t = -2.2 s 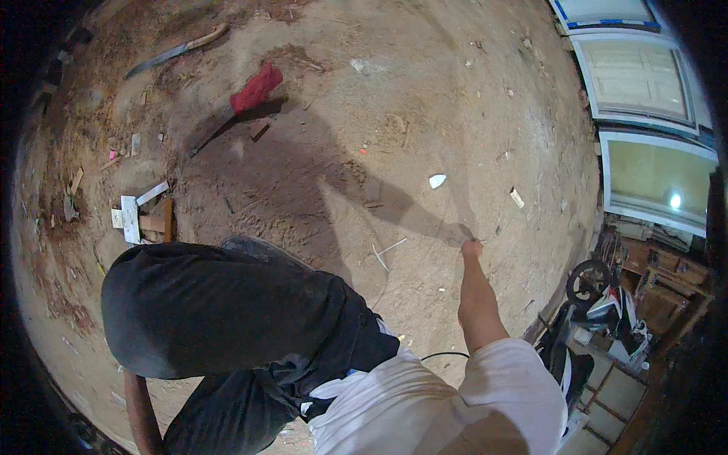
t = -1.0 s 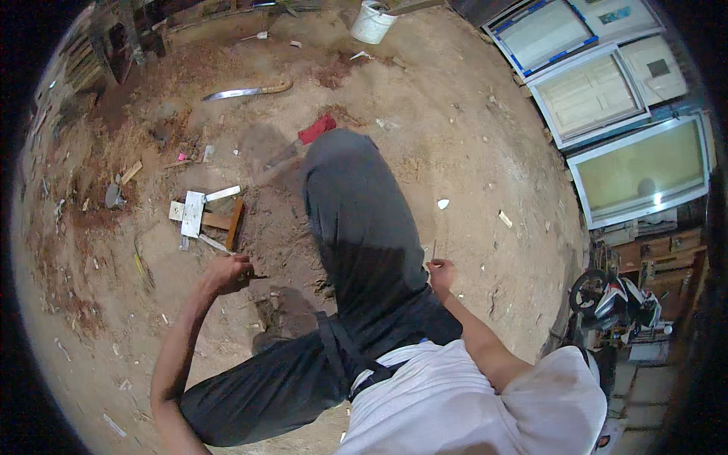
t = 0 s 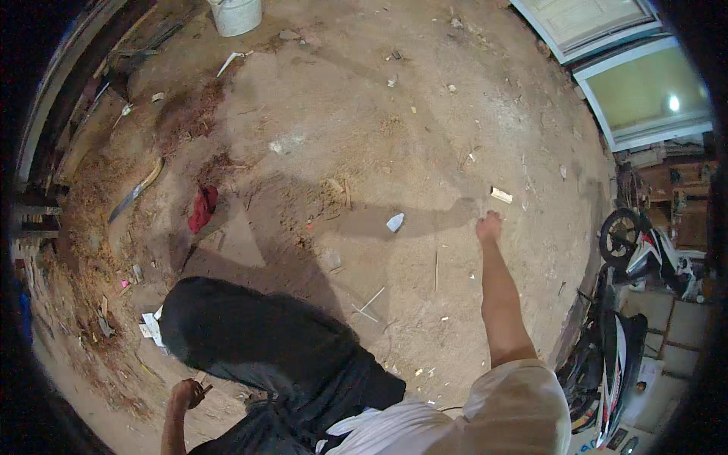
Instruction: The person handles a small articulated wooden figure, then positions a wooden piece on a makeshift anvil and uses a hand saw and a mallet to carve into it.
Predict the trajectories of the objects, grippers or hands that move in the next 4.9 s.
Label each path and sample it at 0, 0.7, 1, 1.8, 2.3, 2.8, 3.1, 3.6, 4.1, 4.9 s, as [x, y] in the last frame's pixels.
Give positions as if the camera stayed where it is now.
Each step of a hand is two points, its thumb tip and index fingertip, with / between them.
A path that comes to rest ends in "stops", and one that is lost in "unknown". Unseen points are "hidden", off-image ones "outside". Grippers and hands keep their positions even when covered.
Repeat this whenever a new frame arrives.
pale flat wooden piece: [502, 195] [507, 202] [484, 210] [452, 343] [446, 305] [313, 182] [224, 233] [201, 285] [129, 365] [152, 388]
short brown stick: [206, 390] hidden hidden hidden hidden [226, 371] [228, 385] [250, 383] [267, 381] [267, 381]
left hand: [201, 396]/[199, 390] [213, 382]/[211, 376] [216, 376]/[213, 368] [209, 362]/[207, 353] [213, 360]/[211, 349] [227, 374]/[225, 367] [229, 395]/[221, 388] [252, 362]/[243, 355] [143, 369]/[143, 354] [160, 385]/[159, 376]
right hand: [481, 220]/[489, 213] [493, 205]/[494, 199] [483, 214]/[485, 207] [455, 353]/[464, 341] [460, 313]/[466, 301] [324, 203]/[319, 199] [244, 245]/[240, 242] [232, 282]/[227, 276] [145, 352]/[139, 341] [148, 370]/[150, 366]

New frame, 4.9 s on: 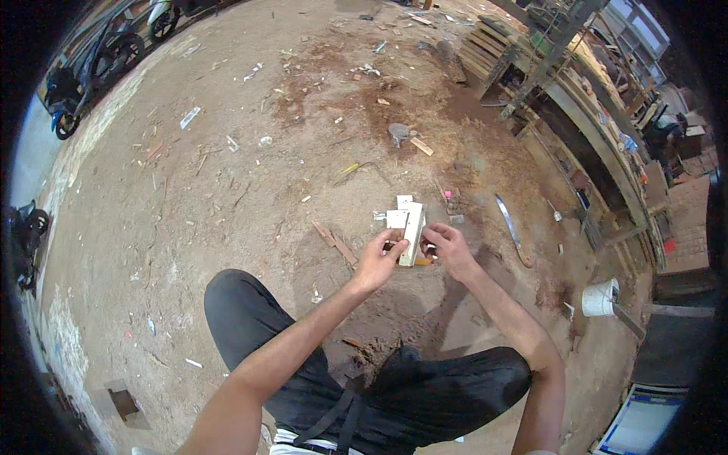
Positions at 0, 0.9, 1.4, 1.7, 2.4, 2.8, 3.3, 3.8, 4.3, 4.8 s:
pale flat wooden piece: [412, 233] [399, 278] [389, 282] [384, 283] [389, 282] [397, 277] [385, 279] [391, 279] stops
left hand: [408, 242]/[405, 236] [400, 292]/[400, 290] [388, 295]/[382, 289] [385, 297]/[379, 290] [387, 297]/[383, 289] [390, 300]/[395, 292] [378, 307]/[382, 293] [385, 311]/[387, 295] stops
right hand: [425, 235]/[422, 234] [423, 267]/[427, 270] [446, 284]/[449, 278] [441, 282]/[444, 277] [435, 293]/[420, 277] [412, 301]/[390, 288] [395, 313]/[376, 298] [404, 312]/[383, 299] stops

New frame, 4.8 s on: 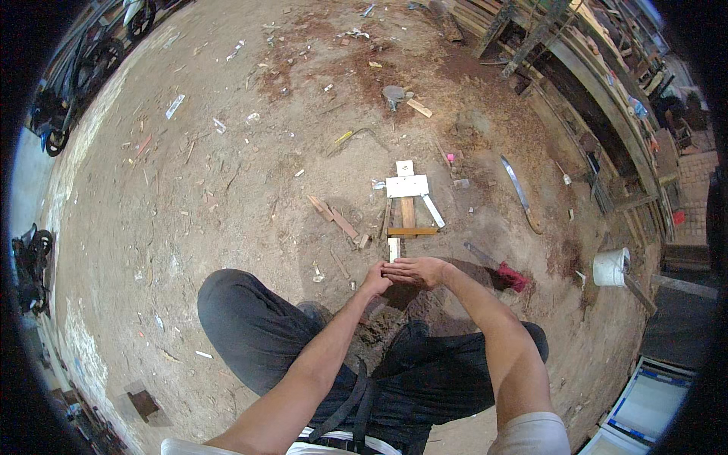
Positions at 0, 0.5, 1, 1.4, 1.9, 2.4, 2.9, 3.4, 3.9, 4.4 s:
pale flat wooden piece: [395, 250] [397, 252] [400, 248] [401, 236] [434, 224] [463, 213] [454, 203] [455, 221] stops
left hand: [393, 282]/[391, 266] [393, 284]/[394, 268] [395, 280]/[396, 262] [396, 267]/[397, 249] [416, 244]/[424, 227] [442, 217]/[445, 198] [442, 212]/[438, 193] [449, 225]/[445, 207] [451, 228]/[447, 216] [450, 227]/[445, 217]
right hand: [410, 284]/[388, 273] [410, 287]/[390, 275] [411, 283]/[393, 272] [413, 273]/[391, 259] [472, 206]/[472, 188] [483, 218]/[479, 211] [478, 212]/[473, 203] [467, 225]/[468, 212] [463, 230]/[465, 217] [462, 229]/[464, 216]

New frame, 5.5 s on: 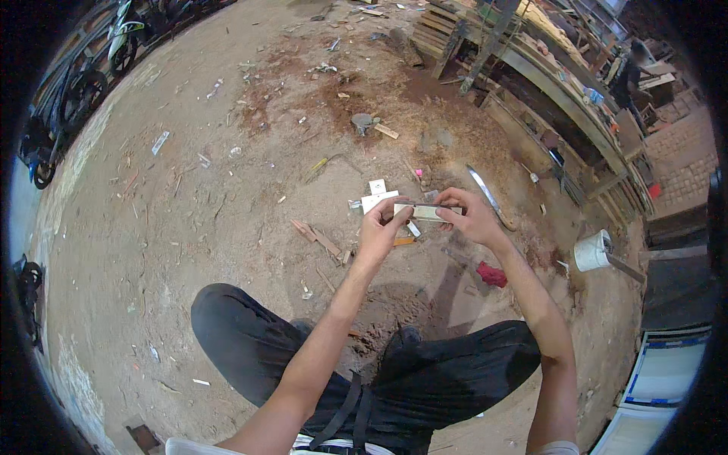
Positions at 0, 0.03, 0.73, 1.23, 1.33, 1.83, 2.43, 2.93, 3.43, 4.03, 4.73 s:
pale flat wooden piece: [428, 212] [427, 210] [428, 205] [431, 208] [429, 210] [430, 225] [407, 254] [378, 270] [427, 276] [412, 267] [475, 266]
machete with wooden handle: [490, 197] [490, 197] [490, 197] [490, 197] [490, 197] [490, 197] [502, 197] [510, 196] [516, 229] [501, 256] [518, 284]
blade tool with red cloth-wrapped handle: [483, 270] [483, 270] [483, 270] [483, 270] [483, 270] [483, 270] [483, 270] [483, 270] [483, 270] [484, 267] [518, 287]
left hand: [410, 211]/[408, 200] [410, 212]/[408, 200] [405, 209]/[398, 196] [406, 206]/[403, 200] [405, 207]/[404, 201] [408, 224]/[406, 215] [385, 254]/[386, 249] [358, 276]/[354, 270] [409, 280]/[405, 275] [395, 274]/[390, 267] [459, 262]/[461, 255]
right hand: [439, 214]/[439, 206] [440, 214]/[439, 206] [443, 210]/[444, 200] [444, 203]/[442, 203] [448, 198]/[443, 205] [503, 232]/[505, 239] [504, 238]/[511, 225] [502, 229]/[505, 220] [479, 246]/[483, 244] [485, 283]/[493, 277] [482, 321]/[478, 320]

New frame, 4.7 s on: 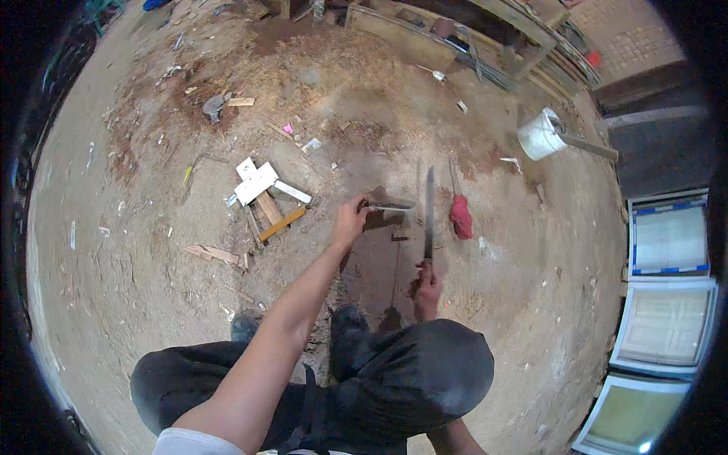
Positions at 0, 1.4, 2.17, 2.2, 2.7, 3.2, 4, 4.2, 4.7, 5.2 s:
machete with wooden handle: [429, 231] [387, 224] [392, 220] [394, 221] [424, 195] [392, 219] [423, 178] [417, 212] [409, 176] [390, 210]
left hand: [368, 210]/[368, 200] [371, 213]/[372, 207] [372, 214]/[374, 210] [374, 214]/[376, 209] [372, 214]/[373, 208] [376, 213]/[378, 207] [369, 215]/[371, 212] [373, 216]/[375, 211] stops
right hand: [424, 267]/[419, 267] [393, 259]/[398, 266] [406, 262]/[403, 268] [407, 261]/[405, 267] [425, 253]/[418, 255] [408, 257]/[402, 267] [431, 242]/[418, 243] [420, 250]/[415, 251] [429, 241]/[421, 250] [403, 247]/[406, 255]

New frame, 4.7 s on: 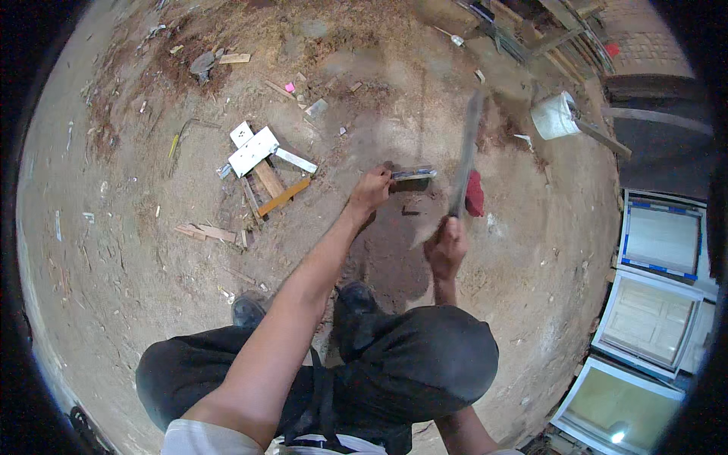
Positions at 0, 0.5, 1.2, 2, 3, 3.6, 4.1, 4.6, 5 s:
machete with wooden handle: [465, 171] [418, 191] [421, 191] [425, 186] [471, 154] [472, 154] [420, 180] [474, 166] [455, 169]
right hand: [451, 221]/[440, 229] [417, 221]/[418, 228] [423, 217]/[424, 230] [424, 217]/[419, 227] [473, 196]/[455, 211] [462, 196]/[453, 213] [419, 209]/[413, 217] [448, 209]/[444, 216] [459, 198]/[449, 217]

